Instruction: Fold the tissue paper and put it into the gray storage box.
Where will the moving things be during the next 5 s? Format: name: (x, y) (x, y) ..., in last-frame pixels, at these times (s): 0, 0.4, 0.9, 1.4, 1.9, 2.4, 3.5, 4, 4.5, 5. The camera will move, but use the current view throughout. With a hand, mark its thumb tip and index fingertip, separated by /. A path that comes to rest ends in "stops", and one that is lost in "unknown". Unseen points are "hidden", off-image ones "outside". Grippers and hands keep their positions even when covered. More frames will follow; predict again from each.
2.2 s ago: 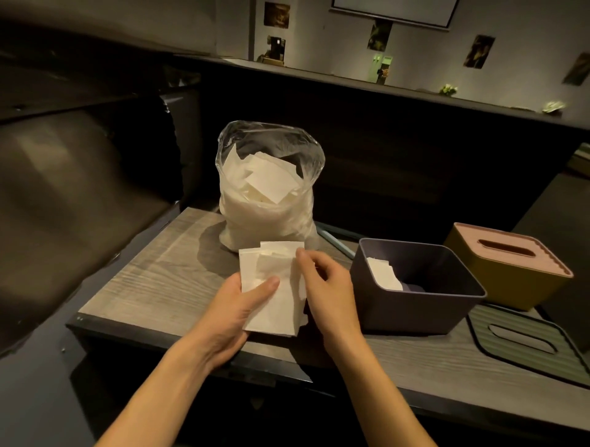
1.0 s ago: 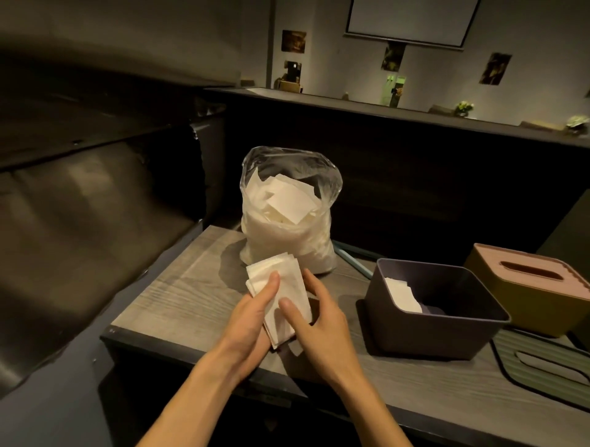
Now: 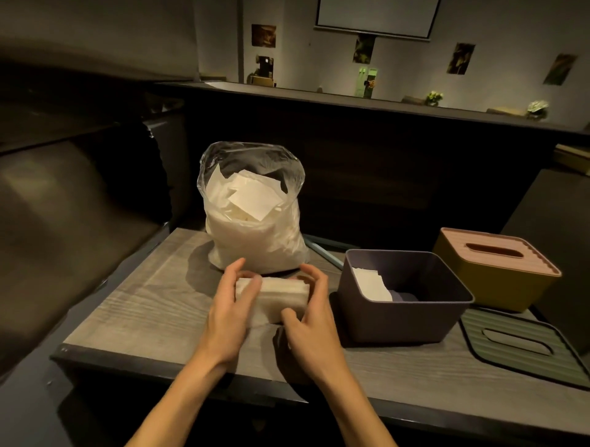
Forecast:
stack of white tissues: (272, 297) (271, 296) (268, 295) (330, 262) (384, 268) (379, 283) (373, 286) stops
left hand: (263, 276)/(249, 255) (261, 312)/(248, 262) (248, 297)/(234, 260) (303, 256)/(290, 214) (375, 239)/(384, 202) (377, 269)/(383, 255) (375, 244)/(370, 244) (246, 206)/(219, 161) (210, 203)/(194, 180) (206, 206)/(193, 177)
right hand: (288, 313)/(297, 263) (290, 305)/(294, 268) (292, 292)/(291, 277) (357, 261)/(357, 244) (401, 277)/(397, 265) (392, 278)/(388, 302) (365, 249)/(367, 266) (243, 203)/(248, 172) (256, 194)/(251, 173) (225, 207)/(212, 190)

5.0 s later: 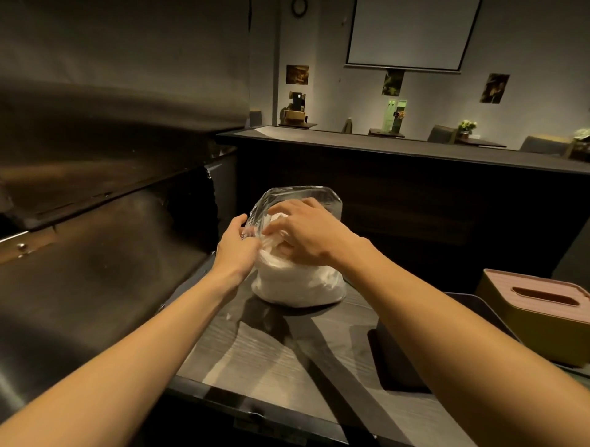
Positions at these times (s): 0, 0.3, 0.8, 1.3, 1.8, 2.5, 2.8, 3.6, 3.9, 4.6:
stack of white tissues: hidden hidden (280, 227) (311, 204) (302, 328) (305, 348) (306, 346) (293, 350) (298, 343) (295, 351)
left hand: (256, 241)/(244, 214) (255, 244)/(243, 216) (257, 239)/(241, 214) (266, 241)/(272, 248) (282, 297)/(308, 305) (301, 354)/(301, 327) (300, 352)/(287, 309) (292, 327)/(305, 317) (307, 352)/(304, 313) (302, 328)/(313, 315)
right hand: (273, 243)/(261, 227) (267, 241)/(278, 223) (294, 216)/(292, 221) (327, 189)/(326, 182) (318, 288)/(310, 280) (320, 326)/(327, 302) (342, 316)/(346, 302) (312, 339)/(314, 349) (322, 322)/(320, 318) (316, 325)/(313, 317)

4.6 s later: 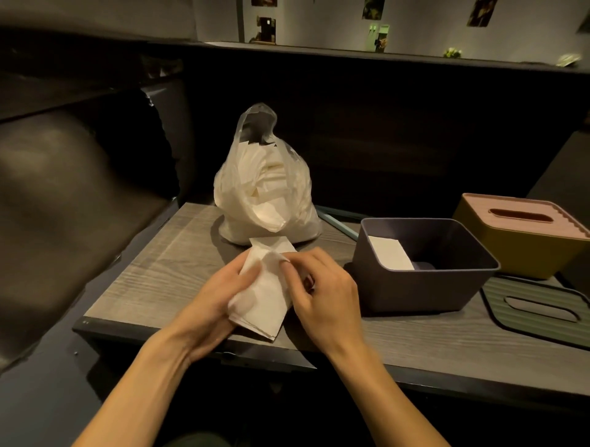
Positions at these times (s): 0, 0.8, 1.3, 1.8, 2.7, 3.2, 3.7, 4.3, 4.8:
stack of white tissues: (265, 289) (269, 283) (255, 284) (251, 279) (253, 281) (252, 279) (250, 277) (252, 272) (257, 287)
small bunch of white tissues: hidden hidden hidden hidden hidden hidden (249, 160) (257, 137) (287, 257)
left hand: (269, 266)/(283, 252) (275, 291)/(278, 265) (261, 267)/(271, 258) (249, 255)/(264, 252) (256, 270)/(267, 256) (251, 268)/(262, 262) (250, 265)/(262, 260) (249, 263)/(261, 257) (266, 266)/(282, 254)
right hand: (286, 261)/(282, 254) (331, 227)/(333, 218) (279, 264)/(285, 261) (313, 232)/(307, 234) (271, 241)/(273, 222) (243, 179)/(235, 175) (249, 141)/(233, 137) (266, 107)/(257, 101) (309, 215)/(300, 205)

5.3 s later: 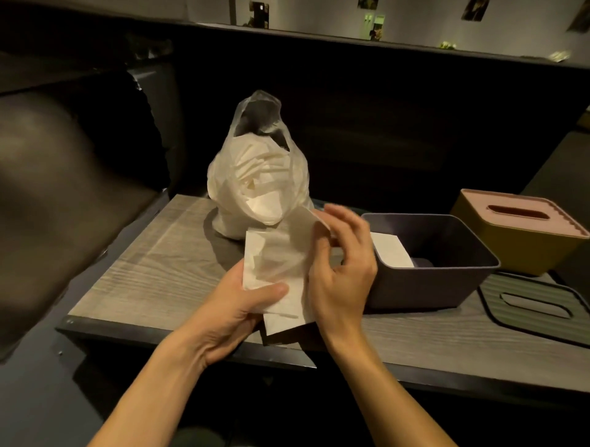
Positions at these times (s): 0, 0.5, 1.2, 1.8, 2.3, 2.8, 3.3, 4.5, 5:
stack of white tissues: (269, 278) (271, 273) (220, 255) (281, 271) (280, 260) (286, 283) (284, 270) stops
small bunch of white tissues: (288, 260) (278, 271) hidden hidden hidden hidden hidden hidden hidden
left hand: (291, 293)/(289, 257) (250, 240)/(290, 243) (213, 237)/(231, 233) (286, 259)/(296, 250) (277, 273)/(260, 242) (267, 295)/(264, 229) (272, 290)/(247, 219) (264, 277)/(240, 213) (264, 282)/(235, 216)
right hand: (325, 230)/(319, 209) (295, 239)/(295, 223) (278, 276)/(272, 260) (294, 248)/(304, 236) (300, 270)/(301, 254) (298, 297)/(299, 236) (293, 291)/(307, 224) (309, 271)/(329, 217) (292, 276)/(322, 215)

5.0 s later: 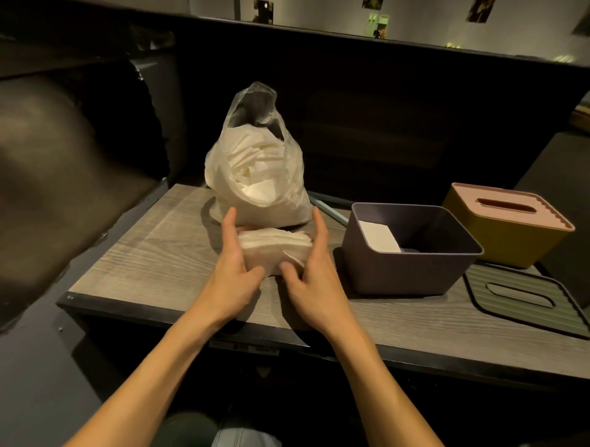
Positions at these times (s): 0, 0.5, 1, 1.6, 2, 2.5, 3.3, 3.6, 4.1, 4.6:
stack of white tissues: (274, 251) (277, 251) (324, 231) (387, 223) (380, 232) stops
left hand: (259, 267)/(232, 202) (270, 262)/(242, 209) (308, 235)/(303, 195) (397, 187)/(399, 174) (383, 212)/(388, 197) (378, 219)/(371, 217) (373, 203)/(373, 201) (333, 163)/(334, 155) (245, 140)/(250, 133) (226, 180)/(241, 110)
right hand: (285, 261)/(316, 202) (302, 260)/(299, 224) (351, 238)/(359, 189) (405, 236)/(401, 214) (405, 229)/(389, 226) (392, 234)/(402, 272) (402, 196)/(393, 223) (354, 164)/(347, 184) (255, 134)/(244, 130) (255, 156)/(253, 119)

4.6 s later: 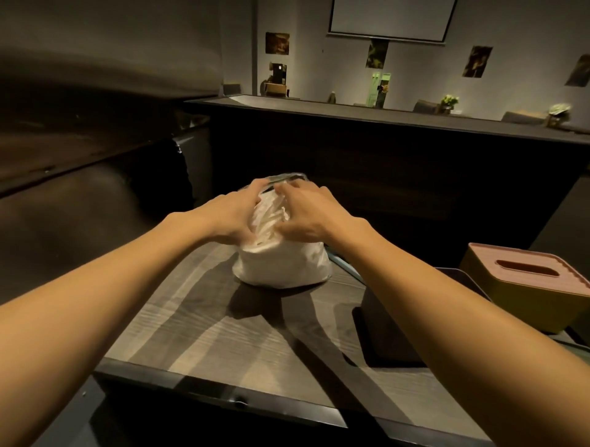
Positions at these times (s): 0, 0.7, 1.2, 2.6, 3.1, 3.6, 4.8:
bunch of white tissues: hidden (269, 201) (289, 196) (301, 320) (298, 317) (287, 319) (279, 319)
left hand: (251, 242)/(267, 179) (252, 201)/(255, 212) (286, 199)/(287, 188) (275, 293)/(296, 292) (273, 299)/(291, 293) (278, 300)/(286, 293) (273, 293)/(301, 298)
right hand: (280, 222)/(277, 187) (277, 196)/(276, 176) (290, 205)/(298, 186) (320, 307)/(322, 291) (332, 305)/(334, 304) (352, 299)/(353, 309) (301, 319)/(291, 304)

